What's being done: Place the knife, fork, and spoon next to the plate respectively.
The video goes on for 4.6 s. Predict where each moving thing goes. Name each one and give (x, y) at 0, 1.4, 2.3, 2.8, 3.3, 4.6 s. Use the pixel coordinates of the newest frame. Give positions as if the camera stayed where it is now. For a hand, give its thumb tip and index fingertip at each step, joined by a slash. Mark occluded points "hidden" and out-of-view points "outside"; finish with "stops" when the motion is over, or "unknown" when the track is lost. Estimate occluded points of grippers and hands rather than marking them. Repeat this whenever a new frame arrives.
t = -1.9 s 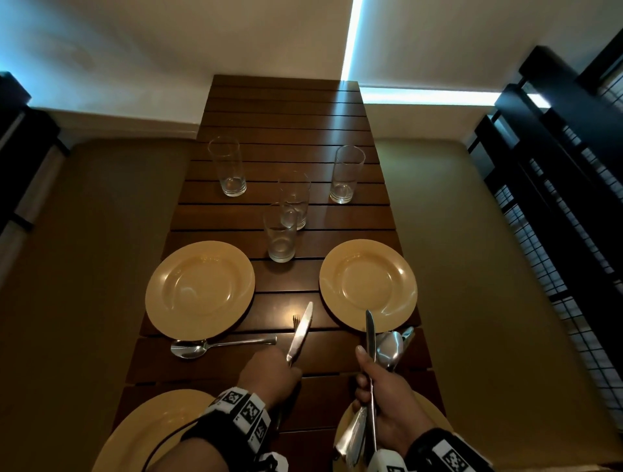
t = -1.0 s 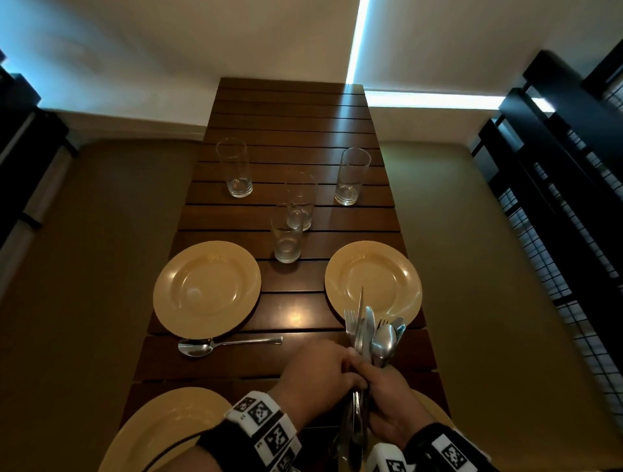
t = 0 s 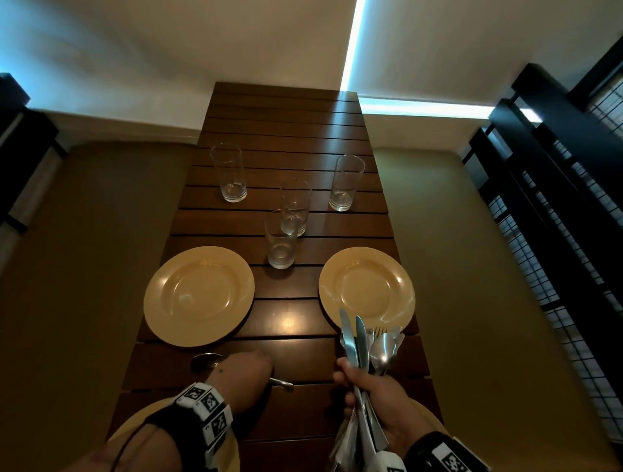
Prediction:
bunch of silver cutlery: (365, 384) (350, 299) (323, 303) (323, 319) (309, 350) hidden
silver spoon: (241, 372) hidden hidden (291, 301) (272, 340) hidden
left hand: (260, 377)/(263, 372) (307, 311)/(338, 312) (308, 315)/(337, 337) (296, 332)/(319, 362) (303, 317)/(295, 328) unknown
right hand: (339, 368)/(333, 373) (305, 297)/(311, 296) (278, 329)/(280, 308) (306, 288)/(305, 291) (285, 337)/(277, 338) unknown

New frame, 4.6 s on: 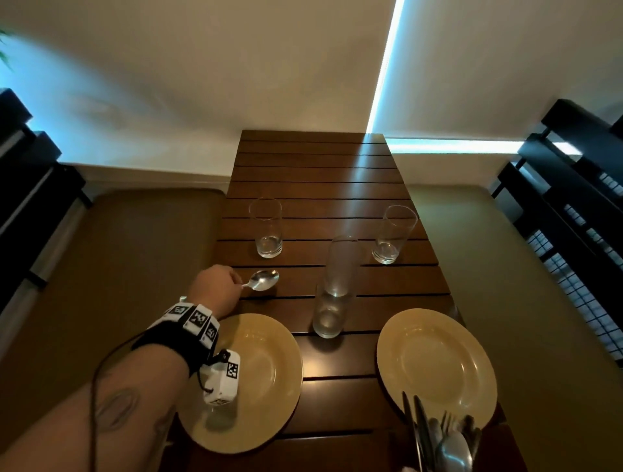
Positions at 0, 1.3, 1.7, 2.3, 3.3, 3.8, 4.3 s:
silver fork: hidden hidden hidden hidden (367, 373) (282, 305) hidden

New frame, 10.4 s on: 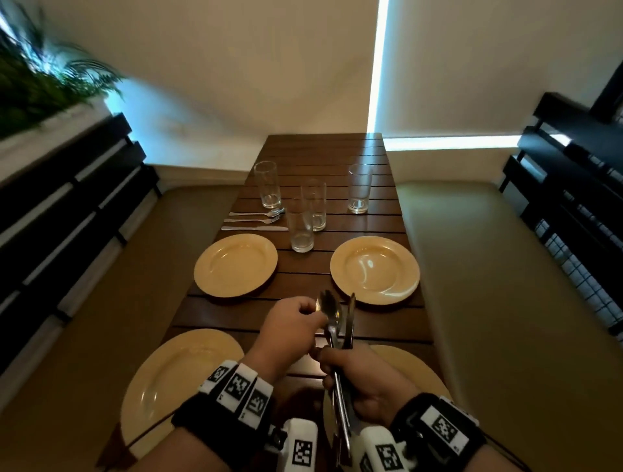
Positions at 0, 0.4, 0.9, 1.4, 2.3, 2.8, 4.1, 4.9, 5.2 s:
bunch of silver cutlery: (341, 375) (341, 393) (317, 350) (329, 348) (331, 352) (330, 352) (332, 357) (319, 354) (329, 355)
silver spoon: (332, 341) (320, 339) (242, 269) (221, 304) (224, 304) (222, 303) (218, 296) stops
silver fork: hidden hidden hidden hidden hidden hidden (319, 335) (227, 246) (216, 301)
left hand: (323, 318)/(328, 323) (325, 327)/(327, 333) (239, 259)/(254, 263) (224, 310)/(226, 309) (229, 308)/(232, 306) (225, 305)/(232, 304) (328, 304)/(327, 302) (236, 249)/(250, 243) (224, 307)/(228, 298)
right hand: (312, 359)/(311, 357) (313, 374)/(314, 374) (293, 345)/(303, 353) (308, 350)/(315, 353) (311, 351)/(323, 356) (309, 350)/(317, 357) (306, 356)/(307, 369) (297, 358)/(296, 366) (307, 358)/(307, 371)

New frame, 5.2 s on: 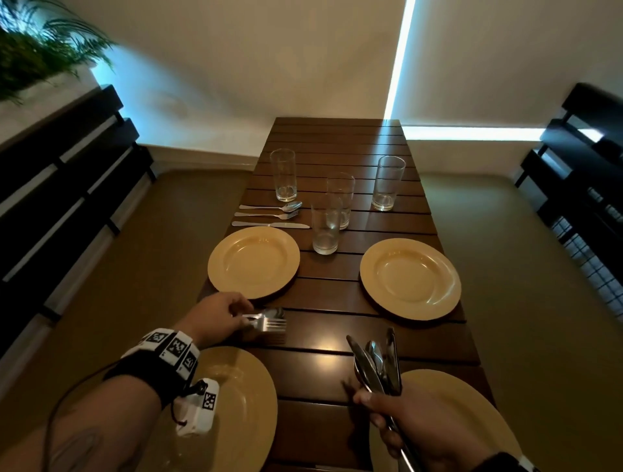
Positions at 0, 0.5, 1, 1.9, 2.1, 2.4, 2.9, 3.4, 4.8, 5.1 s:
bunch of silver cutlery: (383, 389) (384, 386) (383, 388) (384, 386) (383, 384) (380, 392) (400, 401) (405, 401) (405, 379) (404, 381)
silver table knife: hidden hidden hidden hidden hidden (361, 384) (368, 363) (350, 345) (242, 341) (240, 338)
left hand: (248, 321)/(252, 311) (247, 329)/(246, 328) (245, 323)/(244, 323) (245, 323)/(246, 323) (261, 307)/(259, 302) (361, 354)/(358, 346) (361, 349)/(362, 341) (348, 336)/(355, 335) (233, 340)/(240, 337) (232, 340)/(239, 333)
right hand: (358, 395)/(356, 407) (361, 392)/(360, 406) (361, 393)/(356, 404) (362, 389)/(355, 400) (360, 388)/(355, 399) (353, 400)/(349, 409) (371, 416)/(371, 421) (373, 372)/(370, 401) (381, 353)/(381, 389) (381, 354)/(378, 390)

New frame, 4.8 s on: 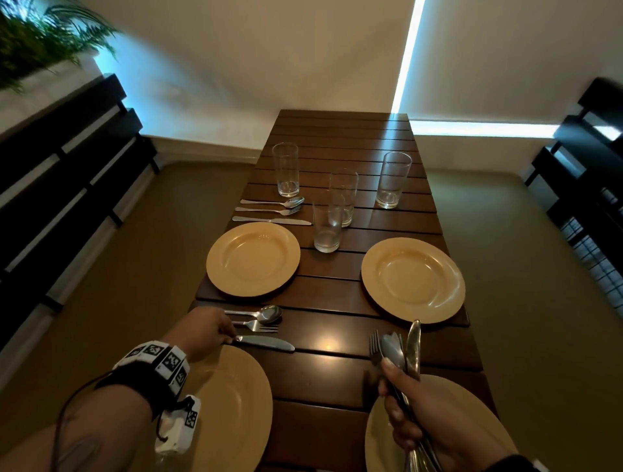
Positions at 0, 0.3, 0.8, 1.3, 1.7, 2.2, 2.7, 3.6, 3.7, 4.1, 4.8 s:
bunch of silver cutlery: (404, 387) (403, 389) (402, 390) (401, 390) (402, 390) (429, 405) (474, 451) (458, 442) (458, 441) (466, 426) (567, 457)
silver table knife: hidden hidden hidden hidden hidden hidden hidden (435, 420) (432, 418) (431, 410) (428, 367)
left hand: (230, 339)/(237, 336) (229, 338)/(236, 331) (229, 336)/(236, 330) (229, 337)/(237, 332) (262, 316)/(263, 316) (432, 369)/(399, 371) (436, 386)/(435, 353) (416, 373)/(410, 346) (408, 365)/(408, 340) (412, 370)/(417, 359) (420, 364)/(422, 368)
right hand: (380, 360)/(378, 396) (380, 361)/(375, 397) (378, 361)/(375, 398) (377, 362)/(373, 396) (382, 383)/(371, 392) (407, 391)/(394, 397) (446, 413)/(430, 417) (435, 403)/(417, 417) (436, 404)/(419, 416) (440, 398)/(423, 409) (541, 423)/(521, 425)

